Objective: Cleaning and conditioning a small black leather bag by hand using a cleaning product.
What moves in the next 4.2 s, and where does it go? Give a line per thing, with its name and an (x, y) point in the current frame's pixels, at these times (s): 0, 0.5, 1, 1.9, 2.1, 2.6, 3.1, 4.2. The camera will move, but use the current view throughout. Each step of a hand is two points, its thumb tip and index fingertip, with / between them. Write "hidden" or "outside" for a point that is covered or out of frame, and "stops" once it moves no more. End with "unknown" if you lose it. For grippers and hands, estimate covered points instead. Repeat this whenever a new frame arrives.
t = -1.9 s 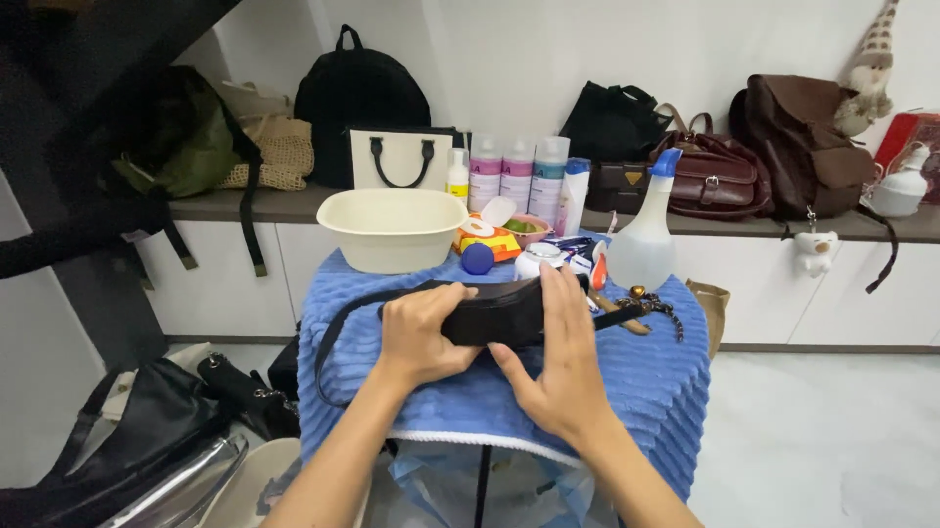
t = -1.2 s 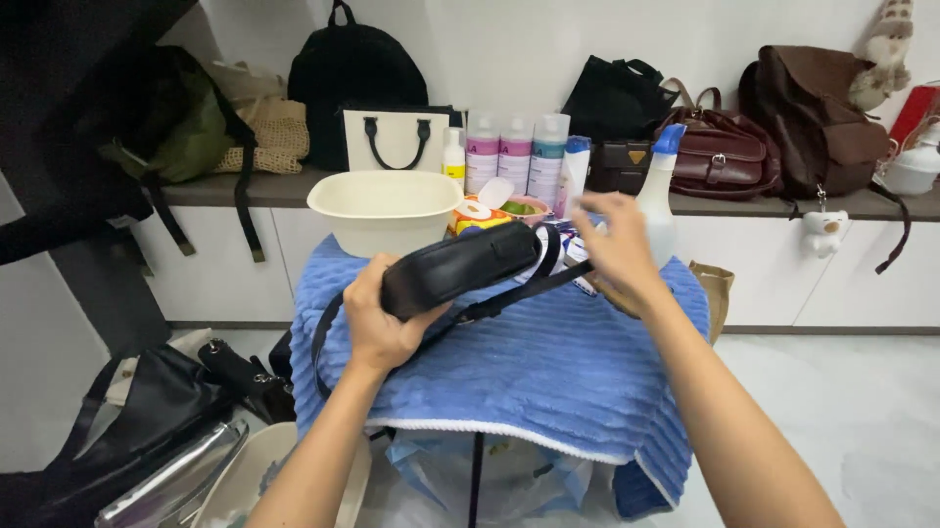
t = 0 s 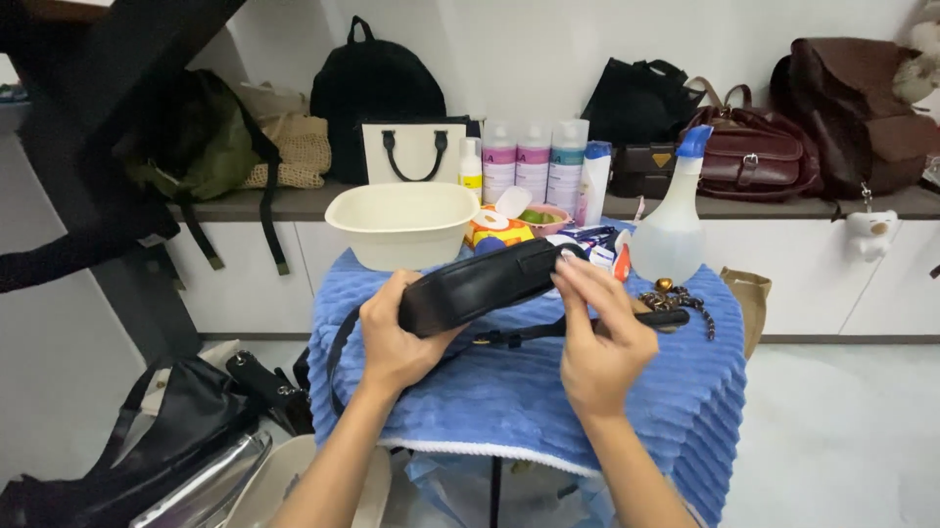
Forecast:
small black leather shoulder bag: (482, 287) (472, 281) (477, 281) (489, 299) (495, 301) (499, 320) (483, 320) (482, 320)
left hand: (470, 305)/(431, 298) (464, 302)/(425, 296) (469, 311)/(427, 298) (472, 318)/(449, 300) (473, 321)/(452, 303) (464, 330)/(458, 311) (456, 329)/(445, 310) (452, 330)/(439, 316)
right hand: (557, 277)/(560, 269) (508, 314)/(545, 250) (500, 316)/(544, 244) (539, 285)/(541, 248) (538, 267)/(547, 260) (558, 271)/(551, 279) (535, 261)/(531, 297) (539, 314)/(533, 282)

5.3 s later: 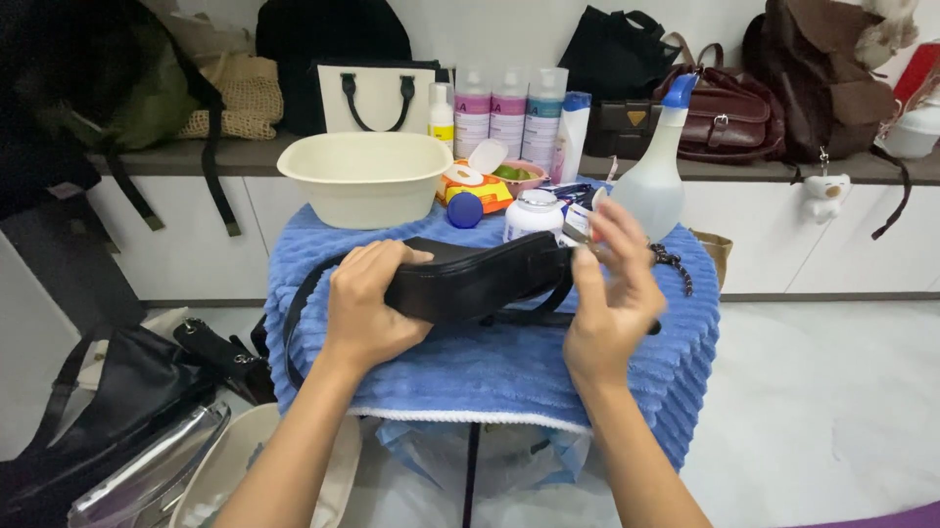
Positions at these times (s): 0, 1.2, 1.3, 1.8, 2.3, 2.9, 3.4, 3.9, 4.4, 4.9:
small black leather shoulder bag: (473, 280) (479, 260) (470, 266) (435, 280) (446, 286) (442, 272) (393, 223) (428, 284) (423, 293) (414, 285)
left hand: (434, 292)/(425, 272) (426, 280)/(420, 264) (424, 292)/(424, 261) (445, 296)/(435, 265) (441, 300)/(441, 268) (412, 286)/(437, 260) (387, 236)/(413, 246) (397, 310)/(425, 268) (532, 262)/(518, 225) (527, 259)/(524, 270)
right hand: (584, 243)/(589, 211) (400, 358)/(380, 304) (412, 346)/(389, 295) (454, 243)/(454, 266) (509, 229)/(480, 260) (545, 263)/(549, 228) (553, 257)/(527, 249) (539, 294)/(525, 286) (558, 274)/(573, 266) (563, 274)/(570, 262)

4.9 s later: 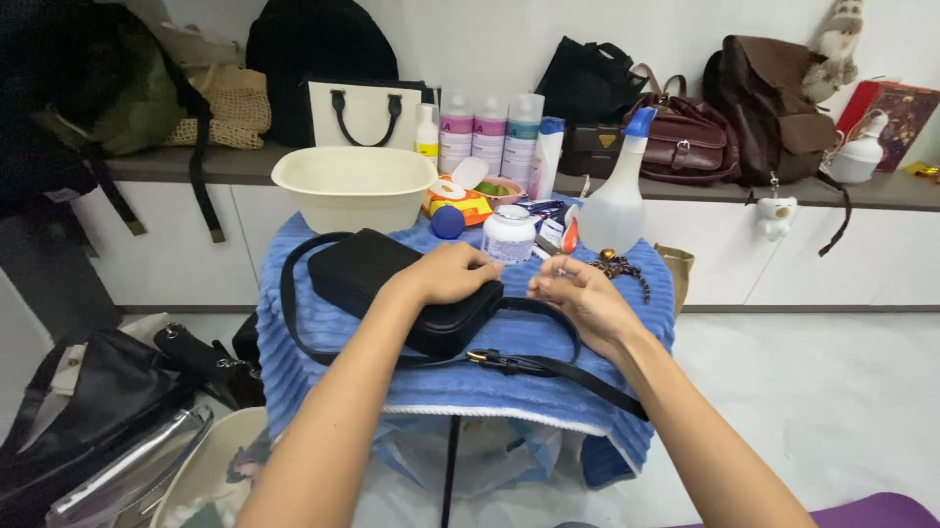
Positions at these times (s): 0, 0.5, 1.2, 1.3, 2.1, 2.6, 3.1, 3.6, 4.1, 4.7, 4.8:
small black leather shoulder bag: (399, 290) (402, 291) (401, 292) (401, 292) (367, 301) (320, 338) (354, 257) stops
left hand: (503, 268)/(501, 278) (496, 267)/(496, 283) (501, 263)/(501, 281) (501, 262)/(503, 279) (512, 298)/(459, 278) (462, 282)/(401, 245) (492, 275)/(459, 221) (448, 263)/(438, 228) (445, 261)/(437, 224) (446, 266)/(433, 227) (447, 267)/(430, 226)
right hand: (536, 283)/(542, 272) (509, 313)/(509, 298) (486, 318)/(509, 322) (483, 295)/(502, 323) (516, 284)/(506, 271) (518, 332)/(506, 333) (543, 299)/(547, 301) (507, 237)/(512, 224) (514, 203)/(518, 199) (486, 253)/(471, 240) (493, 251)/(474, 241)

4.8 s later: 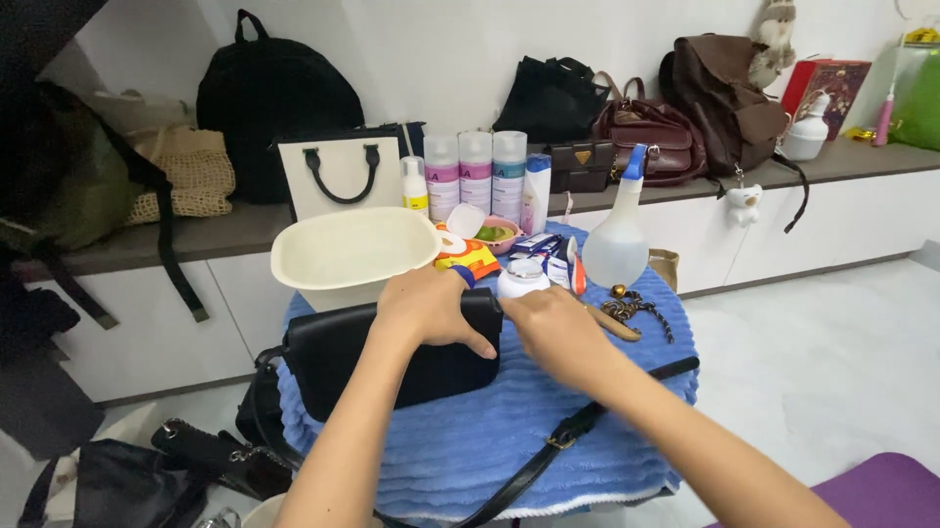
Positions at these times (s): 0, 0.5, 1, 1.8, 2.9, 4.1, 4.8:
right hand: (520, 318)/(499, 309) (533, 318)/(525, 314) (523, 335)/(515, 322) (519, 312)/(523, 327) (516, 307)/(531, 279) (550, 330)/(554, 330) (504, 296)/(516, 286)

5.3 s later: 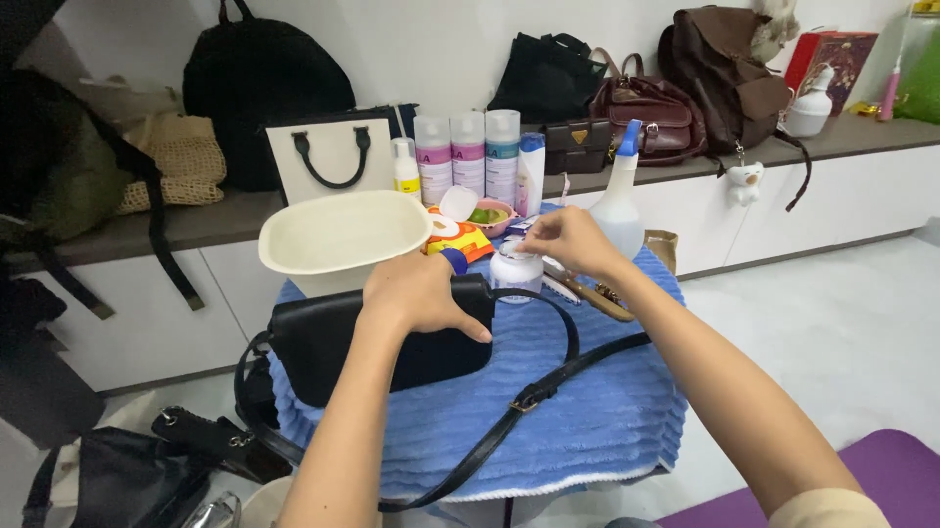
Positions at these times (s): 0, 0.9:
right hand: (517, 250)/(522, 246) (515, 300)/(498, 286)

